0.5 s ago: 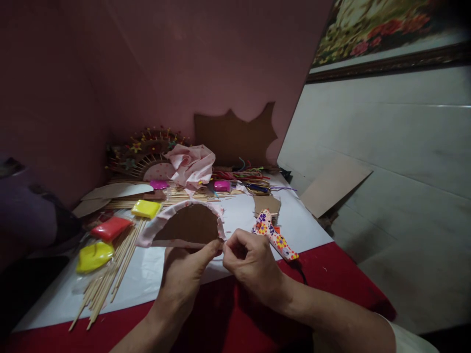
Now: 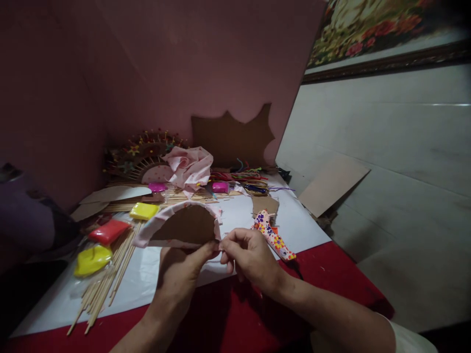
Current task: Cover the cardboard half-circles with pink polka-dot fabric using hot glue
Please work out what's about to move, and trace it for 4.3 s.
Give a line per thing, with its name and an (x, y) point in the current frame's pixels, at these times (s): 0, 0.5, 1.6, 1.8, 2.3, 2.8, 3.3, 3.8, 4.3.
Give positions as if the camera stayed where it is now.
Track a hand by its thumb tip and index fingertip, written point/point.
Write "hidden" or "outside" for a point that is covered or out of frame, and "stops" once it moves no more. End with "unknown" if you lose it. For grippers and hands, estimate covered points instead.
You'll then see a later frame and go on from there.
fabric-edged cardboard half-circle: (183, 226) (178, 223) (194, 223) (203, 215) (214, 207) (224, 207) (232, 230) (229, 228) (232, 225)
left hand: (220, 239)/(218, 244) (216, 236)/(212, 240) (223, 238)/(218, 237) (224, 240)/(214, 226) (221, 241)/(216, 226) (220, 242)/(211, 229) (210, 231)/(201, 220) (204, 227)/(195, 225) (201, 225)/(202, 227)
right hand: (223, 244)/(223, 253) (219, 244)/(224, 245) (213, 255)/(225, 254) (218, 246)/(225, 249) (219, 240)/(223, 244) (219, 238)/(222, 242) (228, 238)/(226, 219) (223, 236)/(225, 210) (229, 228)/(234, 203)

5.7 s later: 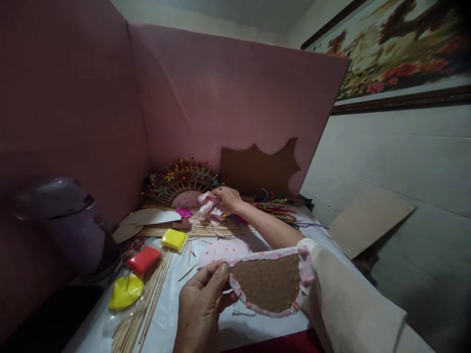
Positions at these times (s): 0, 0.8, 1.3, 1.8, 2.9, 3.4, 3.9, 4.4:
fabric-edged cardboard half-circle: (269, 282) (271, 285) (271, 286) (285, 308) (281, 302) (302, 342) outside outside
left hand: (233, 261)/(232, 266) (233, 264)/(233, 269) (233, 265)/(233, 269) (237, 269)/(242, 275) (245, 270)/(242, 273) (258, 282)/(259, 282) (266, 291)/(272, 303) (271, 302)/(273, 305)
right hand: (216, 203)/(215, 196) (220, 196)/(219, 192) (211, 199)/(207, 196) (214, 225)/(214, 229) (253, 203)/(252, 201) (272, 313)/(288, 316) (277, 338)/(284, 337) (273, 339)/(283, 346)

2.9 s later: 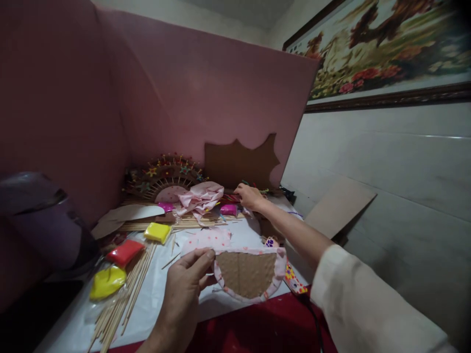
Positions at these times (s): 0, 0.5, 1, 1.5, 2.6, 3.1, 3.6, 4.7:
fabric-edged cardboard half-circle: (248, 273) (261, 299) (254, 328) (249, 336) (250, 324) (236, 292) (230, 283) (234, 287)
left hand: (219, 250)/(217, 253) (228, 258)/(230, 259) (233, 263)/(238, 273) (238, 272)/(240, 275) (235, 265)/(235, 269) (224, 252)/(223, 259) (217, 246)/(217, 251) (218, 249)/(218, 250)
right hand: (234, 196)/(233, 194) (240, 282)/(253, 283) (240, 297)/(249, 299) (237, 299)/(247, 305) (221, 204)/(222, 221) (197, 179)/(199, 174) (195, 179)/(196, 176) unknown

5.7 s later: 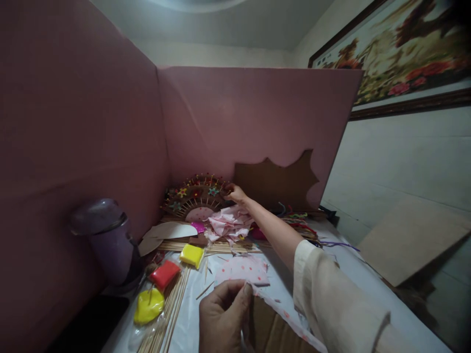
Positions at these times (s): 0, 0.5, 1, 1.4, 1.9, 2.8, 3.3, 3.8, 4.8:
fabric-edged cardboard half-circle: (277, 330) (285, 334) (278, 331) (282, 336) outside outside outside outside outside
stick fan decorated with stars: (197, 199) (197, 211) (196, 201) (200, 199) stops
left hand: (257, 283)/(256, 288) (258, 284)/(256, 286) (256, 282)/(254, 285) (254, 282)/(252, 284) (257, 290)/(257, 293) (278, 301)/(283, 314) (278, 305)/(277, 308) (283, 311)/(280, 318) (267, 295)/(268, 307)
right hand: (221, 190)/(222, 187) (223, 208)/(223, 204) (222, 194)/(224, 189) (246, 191)/(246, 188) (287, 236)/(275, 252) (282, 326)/(288, 322) (279, 326)/(288, 328) (278, 319)/(285, 325) (271, 327)/(280, 336)

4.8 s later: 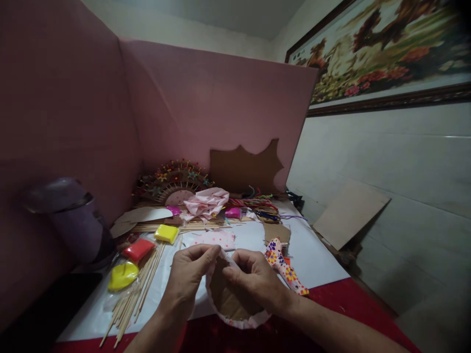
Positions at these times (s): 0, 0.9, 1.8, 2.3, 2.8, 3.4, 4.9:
fabric-edged cardboard half-circle: (233, 294) (219, 273) (215, 271) (213, 268) (215, 270) (215, 275) (219, 274)
left hand: (221, 247)/(223, 257) (212, 235)/(213, 242) (206, 240)/(209, 245) (206, 242)/(210, 251) (207, 243)/(209, 248) (204, 241)/(206, 249) (205, 242)/(205, 244)
right hand: (223, 269)/(231, 276) (205, 181)/(206, 183) (202, 179)/(204, 181) (200, 179)/(201, 177) (198, 183)/(199, 180) (197, 185)/(192, 183) (219, 246)/(228, 259)

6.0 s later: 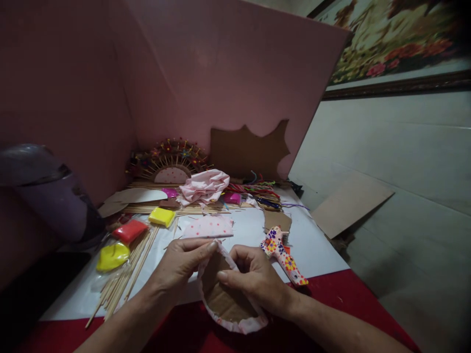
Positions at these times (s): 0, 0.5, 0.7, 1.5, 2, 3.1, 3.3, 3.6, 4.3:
fabric-edged cardboard half-circle: (227, 294) (227, 291) (226, 290) (226, 294) (229, 306) (235, 309) (232, 305) (226, 295) (225, 299)
floral hot glue gun: (281, 254) (281, 254) (281, 254) (281, 254) (281, 254) (281, 254) (281, 254) (280, 246) (292, 266)
left hand: (219, 244)/(219, 259) (216, 239)/(223, 246) (215, 240)/(224, 247) (221, 245)/(222, 265) (229, 254)/(232, 265) (226, 251)/(216, 270) (225, 249)/(218, 264) (219, 245)/(217, 256) (219, 247)/(209, 266)
right hand: (219, 277)/(231, 275) (219, 273)/(230, 270) (220, 273)/(229, 272) (219, 275)/(231, 273) (226, 254)/(227, 257) (223, 253)/(228, 257) (238, 236)/(237, 235) (279, 259)/(281, 240) (283, 262)/(271, 295)

